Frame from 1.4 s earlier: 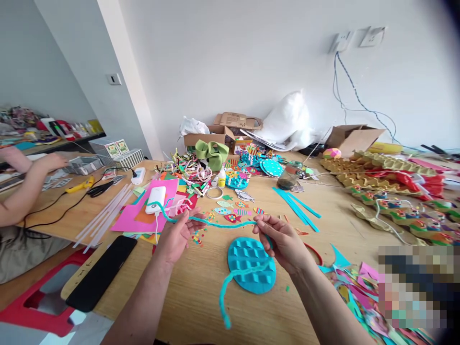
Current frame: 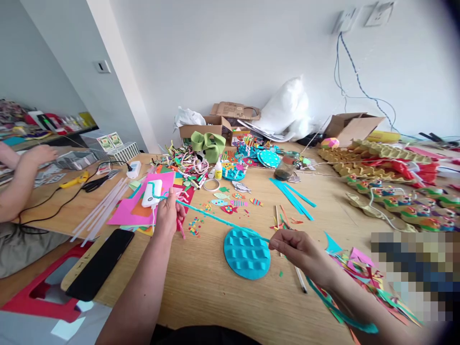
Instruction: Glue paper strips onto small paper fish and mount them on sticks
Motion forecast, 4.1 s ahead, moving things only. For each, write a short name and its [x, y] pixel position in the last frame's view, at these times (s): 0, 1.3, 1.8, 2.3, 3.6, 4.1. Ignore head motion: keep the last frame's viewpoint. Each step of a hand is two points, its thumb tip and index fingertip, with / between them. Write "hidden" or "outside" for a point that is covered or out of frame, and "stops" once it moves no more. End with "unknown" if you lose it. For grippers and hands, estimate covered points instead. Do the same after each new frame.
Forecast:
teal pipe cleaner: [183, 204] [188, 220] [186, 217] [189, 235] [194, 259] [193, 255]
teal pipe cleaner: [305, 276] [265, 276] [260, 275] [263, 285] hidden [284, 296]
left hand: [173, 188]/[177, 208] [172, 183]/[178, 204] [211, 213]/[210, 214] [226, 228]/[225, 234] [231, 236]/[226, 244] [243, 251]/[237, 262]
right hand: [269, 242]/[272, 253] [252, 225]/[249, 233] [249, 231]/[247, 237] [239, 225]/[226, 242] [250, 256]/[243, 258] [245, 256]/[237, 277]

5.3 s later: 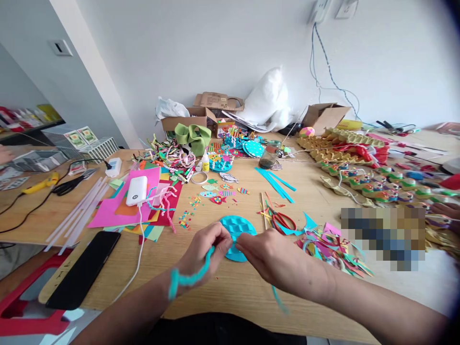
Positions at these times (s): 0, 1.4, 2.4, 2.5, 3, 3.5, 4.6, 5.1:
teal pipe cleaner: [198, 275] [196, 228] [179, 229] [177, 233] [193, 232] [206, 242] [187, 270] [197, 263]
teal pipe cleaner: [275, 290] [207, 286] [204, 221] [204, 221] [206, 227] [211, 241] [194, 263] [198, 260]
bright pink pipe cleaner: hidden hidden hidden hidden hidden hidden [160, 216] [160, 194]
left hand: [233, 240]/[227, 248] [231, 245]/[223, 247] [203, 225]/[205, 207] [203, 226]/[205, 207] [200, 218]/[221, 223] [178, 215]/[192, 225] [151, 222]/[160, 227] [163, 226]/[141, 217]
right hand: [242, 251]/[245, 263] [258, 257]/[252, 263] [205, 227]/[201, 228] [204, 227]/[199, 225] [201, 238]/[198, 236] unknown

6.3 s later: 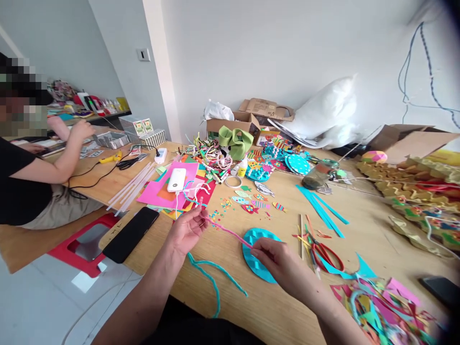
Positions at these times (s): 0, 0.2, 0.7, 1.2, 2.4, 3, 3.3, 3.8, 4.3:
bright pink pipe cleaner: [229, 232] [237, 230] [253, 228] [252, 224] [250, 224] [255, 228] [237, 227] [213, 255] [184, 290]
left hand: [200, 211]/[200, 208] [203, 211]/[204, 206] [213, 216]/[213, 218] [212, 211]/[213, 208] [204, 210]/[209, 206] [200, 205]/[204, 201] [192, 196]/[195, 197] [189, 214]/[187, 217] unknown
right hand: [253, 250]/[258, 263] [271, 248]/[270, 256] [304, 234]/[298, 234] [308, 238]/[302, 236] [290, 239]/[290, 243] [315, 258]/[316, 266] [282, 259]/[285, 269] [246, 292]/[249, 302] [213, 313]/[218, 317]

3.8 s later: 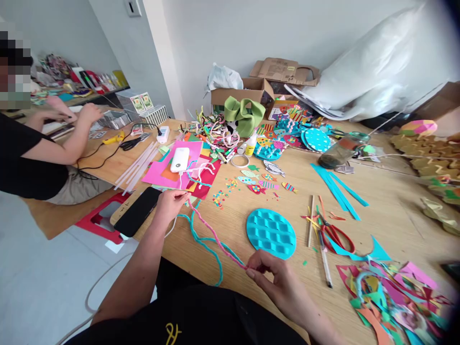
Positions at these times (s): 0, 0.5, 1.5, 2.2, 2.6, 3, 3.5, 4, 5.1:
teal pipe cleaner: [205, 246] [205, 246] [219, 233] [221, 220] [227, 206] [227, 202] [230, 203] [229, 203] [213, 235]
bright pink pipe cleaner: [214, 235] [187, 264] [198, 254] [203, 242] [225, 210] [227, 207] [231, 208] [236, 208] [192, 263]
right hand: [247, 269]/[249, 278] [215, 284]/[219, 287] [234, 264]/[236, 270] [242, 256]/[244, 264] [268, 230]/[267, 234] [276, 229]/[276, 230] [280, 230]/[289, 225] [283, 230]/[288, 223] [236, 278]/[232, 272]

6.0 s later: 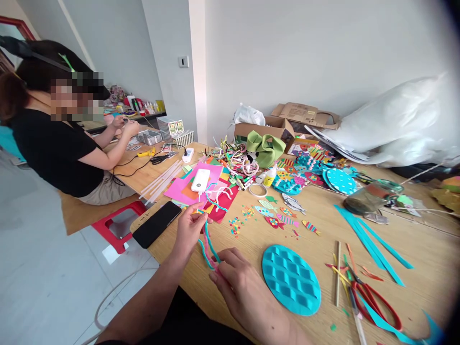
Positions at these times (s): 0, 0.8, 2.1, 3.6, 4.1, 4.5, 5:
teal pipe cleaner: [211, 247] [241, 288] stops
bright pink pipe cleaner: [207, 249] [281, 241] [307, 250] [283, 252] [258, 274] [256, 284] [260, 277]
pale pink pipe cleaner: [218, 193] [218, 193] [235, 206] [226, 225] stops
left hand: [209, 213]/[204, 204] [209, 219]/[209, 218] [226, 208]/[223, 207] [261, 227]/[265, 227] [267, 228]/[274, 221] [271, 235]/[285, 232] [263, 218]/[278, 224]
right hand: [213, 276]/[215, 288] [297, 272]/[282, 291] [306, 252]/[286, 253] [290, 246]/[280, 243] [276, 253]/[266, 260] [269, 260]/[259, 270] [271, 258]/[267, 257]

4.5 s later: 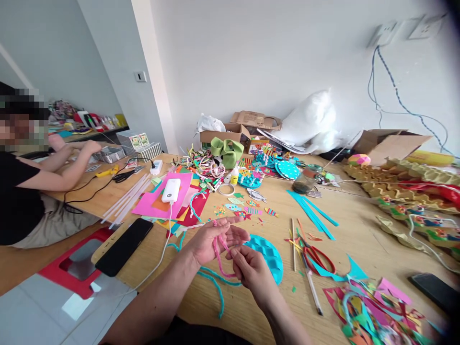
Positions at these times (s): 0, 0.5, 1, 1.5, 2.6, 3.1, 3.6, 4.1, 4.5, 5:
bright pink pipe cleaner: [223, 272] [226, 264] [225, 226] [225, 224] [231, 226] [232, 229] [229, 234] [230, 234] [233, 236] [239, 244]
left hand: [230, 225]/[242, 219] [222, 212]/[236, 214] [236, 227]/[243, 221] [233, 227]/[244, 219] [236, 222]/[249, 222] [235, 228]/[244, 226] [216, 210]/[221, 209] [214, 208]/[221, 210] [220, 212]/[228, 212] [227, 214]/[236, 218]
right hand: [232, 247]/[228, 260] [233, 245]/[232, 246] [230, 239]/[226, 242] [231, 238]/[225, 239] [234, 239]/[231, 242] [234, 237]/[232, 249] [242, 243]/[241, 248] [248, 250]/[245, 255] stops

